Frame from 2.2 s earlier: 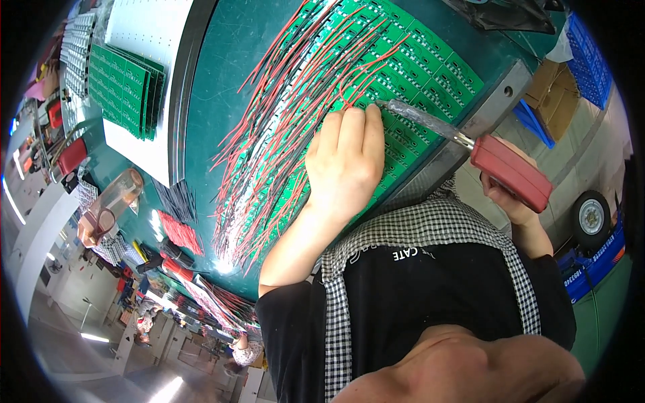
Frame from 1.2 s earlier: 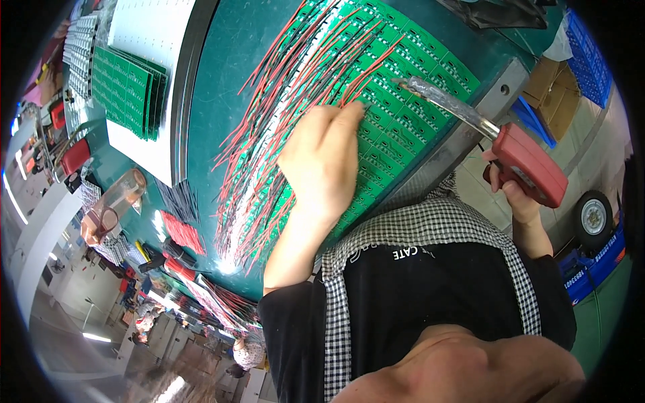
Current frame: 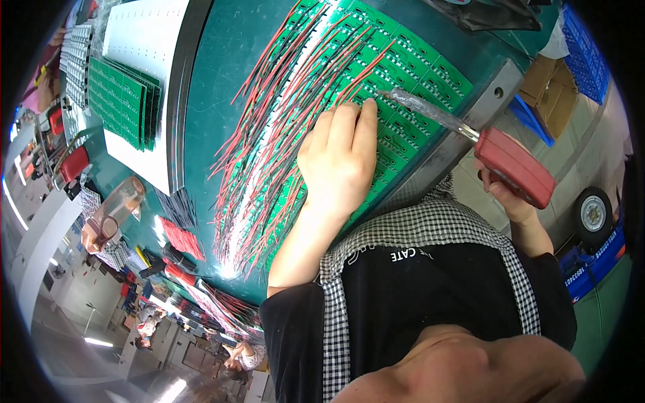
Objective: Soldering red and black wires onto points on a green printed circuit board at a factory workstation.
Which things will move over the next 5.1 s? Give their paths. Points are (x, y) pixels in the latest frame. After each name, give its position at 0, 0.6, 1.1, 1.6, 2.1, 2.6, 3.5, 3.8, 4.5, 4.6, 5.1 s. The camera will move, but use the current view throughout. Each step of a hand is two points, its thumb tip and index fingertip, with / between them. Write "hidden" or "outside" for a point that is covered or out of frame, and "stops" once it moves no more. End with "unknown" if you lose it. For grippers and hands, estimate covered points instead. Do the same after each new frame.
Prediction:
red soldering gun: (506, 162) (511, 169) (517, 164) (509, 168) (513, 172) (500, 179) (507, 132) (502, 150) (505, 163) (505, 165) (513, 198)
few short black wires: hidden hidden hidden hidden hidden hidden hidden hidden (190, 197) (189, 196) (256, 206)
left hand: (363, 128)/(365, 104) (365, 130)/(367, 106) (376, 110)/(371, 103) (375, 106)/(368, 107) unknown
right hand: (487, 189)/(484, 129) (485, 195)/(492, 140) (501, 189)/(495, 138) (489, 191)/(492, 136) (491, 196)/(494, 138) (480, 196)/(490, 151) (493, 156)/(492, 121) (483, 171)/(484, 134) unknown

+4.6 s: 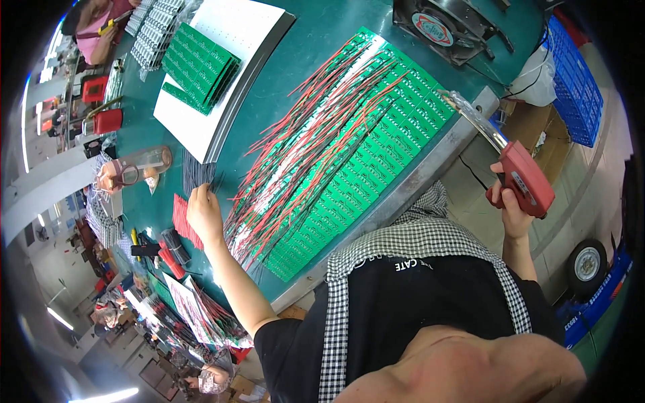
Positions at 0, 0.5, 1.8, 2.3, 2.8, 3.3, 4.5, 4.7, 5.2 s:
red soldering gun: (523, 173) (531, 202) hidden (497, 187) (506, 162) (500, 157) stops
few short black wires: (212, 183) (291, 194) hidden (310, 217) (383, 92) (389, 98) hidden hidden hidden
left hand: (209, 192)/(207, 187) (277, 194)/(278, 188) (350, 241)/(352, 234) (322, 218)/(326, 209) (379, 109)/(386, 97) (381, 101)/(384, 91) (394, 114)/(398, 100) stops
right hand: (506, 191)/(509, 157) (508, 214)/(512, 181) (344, 188)/(322, 161) (478, 200)/(485, 166) (490, 181)/(492, 143) (483, 179)/(486, 138) (482, 180)/(481, 141) (481, 181)/(485, 143) (484, 180)/(487, 140)

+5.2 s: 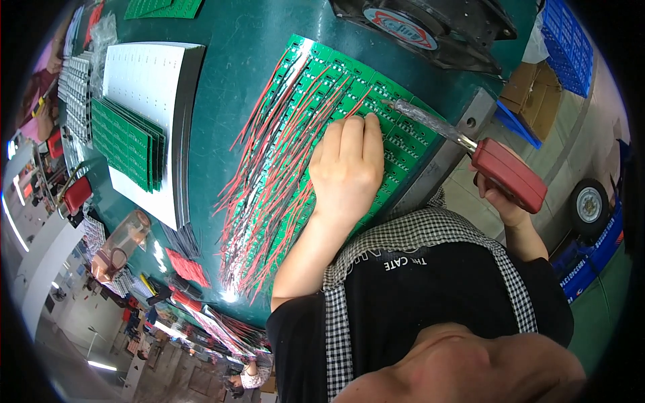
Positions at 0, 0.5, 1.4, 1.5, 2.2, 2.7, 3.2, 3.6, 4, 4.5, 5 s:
red soldering gun: (503, 170) (509, 160) (502, 174) (504, 173) (522, 212) (518, 260) (516, 267) (539, 272) hidden (617, 173) (588, 282)
left hand: (371, 133)/(371, 115) (378, 107)/(373, 106) (378, 105)/(374, 108) (377, 105)/(373, 108) (319, 160)/(316, 158) (289, 215)/(280, 217) (300, 149)/(287, 146) (325, 108)/(317, 108) (311, 140)/(309, 137) (194, 233)/(192, 227) (179, 204)/(170, 201)
right hand: (484, 198)/(487, 141) (491, 189)/(490, 132) (476, 188)/(488, 149) (477, 186)/(488, 149) (495, 230)/(504, 184) (491, 267)/(506, 240) (487, 268)/(503, 248) (516, 272)/(535, 252) unknown

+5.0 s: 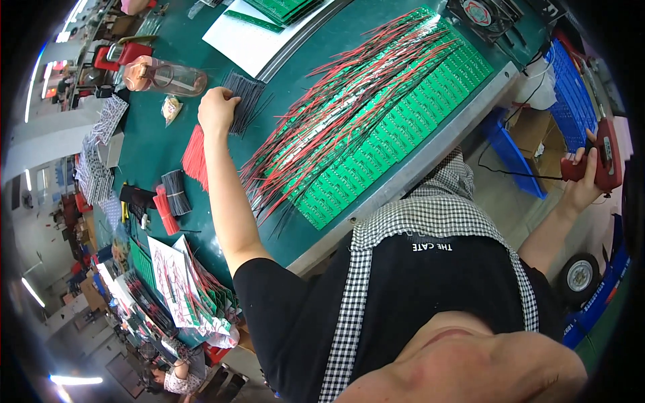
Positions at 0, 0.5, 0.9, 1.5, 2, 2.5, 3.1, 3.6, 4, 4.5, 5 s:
red soldering gun: (606, 153) (597, 169) (579, 154) (576, 159) (569, 152) (568, 154) (576, 149) (565, 152) (568, 158) (562, 167) (396, 183)
small bunch of short red wires: hidden hidden hidden hidden hidden (202, 162) (177, 197) (200, 215) (201, 204) (259, 184) (362, 221)
left hand: (237, 98)/(228, 94) (198, 132)/(193, 131) (217, 162)/(207, 156) (206, 157)/(204, 153) (214, 157)/(210, 153) (204, 156)/(201, 150) (169, 194)/(168, 189) (194, 214)/(192, 209) (199, 200)/(199, 197) (259, 182)/(266, 172) (374, 212)/(384, 210)
right hand: (592, 148)/(599, 133) (585, 139)/(586, 126) (579, 133)/(581, 119) (577, 138)/(578, 125) (572, 131)/(575, 120) (573, 133)/(570, 122) (586, 124)/(582, 118) (567, 127)/(569, 126) (570, 133)/(573, 132) (560, 147)/(562, 134) (408, 185)/(389, 158)

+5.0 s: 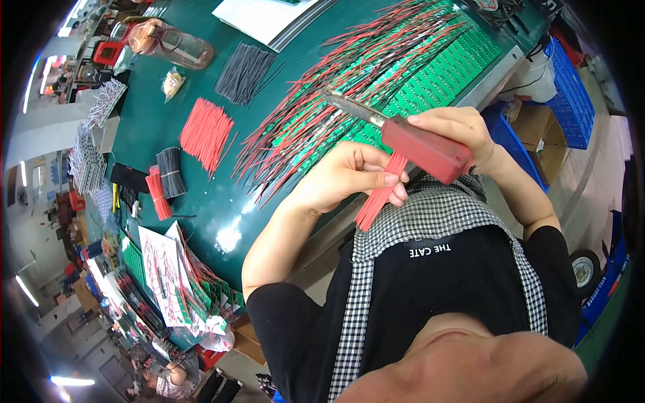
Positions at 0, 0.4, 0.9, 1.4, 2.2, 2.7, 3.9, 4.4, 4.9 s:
red soldering gun: (418, 146) (425, 104) (417, 110) (424, 133) (465, 151) (376, 110) (419, 179) (421, 186) (428, 172)
small bunch of short red wires: (382, 189) (387, 180) (403, 187) (403, 188) (309, 203) (276, 193) (294, 205) stops
left hand: (396, 178)/(405, 178) (401, 163)/(408, 166) (416, 168)/(421, 163) (421, 168)/(426, 167) (322, 199)/(327, 187) (289, 190)/(289, 180) (311, 194)/(307, 184) stops
right hand: (429, 151)/(413, 116) (424, 149)/(416, 105) (415, 150)/(405, 117) (420, 161)/(409, 103) (456, 183)/(442, 144) (391, 124)/(365, 126) (411, 207)/(400, 178) (414, 209)/(402, 175) (415, 200)/(408, 161)

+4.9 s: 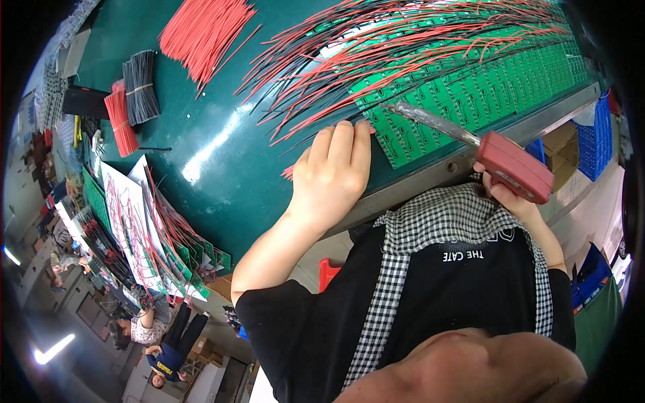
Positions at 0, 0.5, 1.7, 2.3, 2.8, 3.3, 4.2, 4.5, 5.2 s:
red soldering gun: (509, 165) (505, 164) (511, 162) (512, 162) (506, 166) (517, 164) (514, 162) (514, 163) (524, 157)
small bunch of short red wires: (330, 151) (342, 146) (334, 145) (351, 140) (350, 138) (351, 138) (365, 129) (365, 130) (381, 125)
left hand: (351, 145)/(361, 122) (363, 142)/(376, 118) (354, 140)/(369, 115) (376, 135)/(389, 110) (376, 133)/(387, 106) (378, 127)/(382, 109) (393, 117)/(396, 100) (390, 120)/(397, 100) (407, 113)/(413, 96)
right hand: (489, 193)/(484, 137) (488, 191)/(480, 136) (493, 187)/(486, 131) (496, 189)/(488, 135) (488, 188)/(488, 139) (500, 188)/(494, 135) (497, 185)/(495, 138) (498, 186)/(497, 142) (512, 178)/(503, 128)

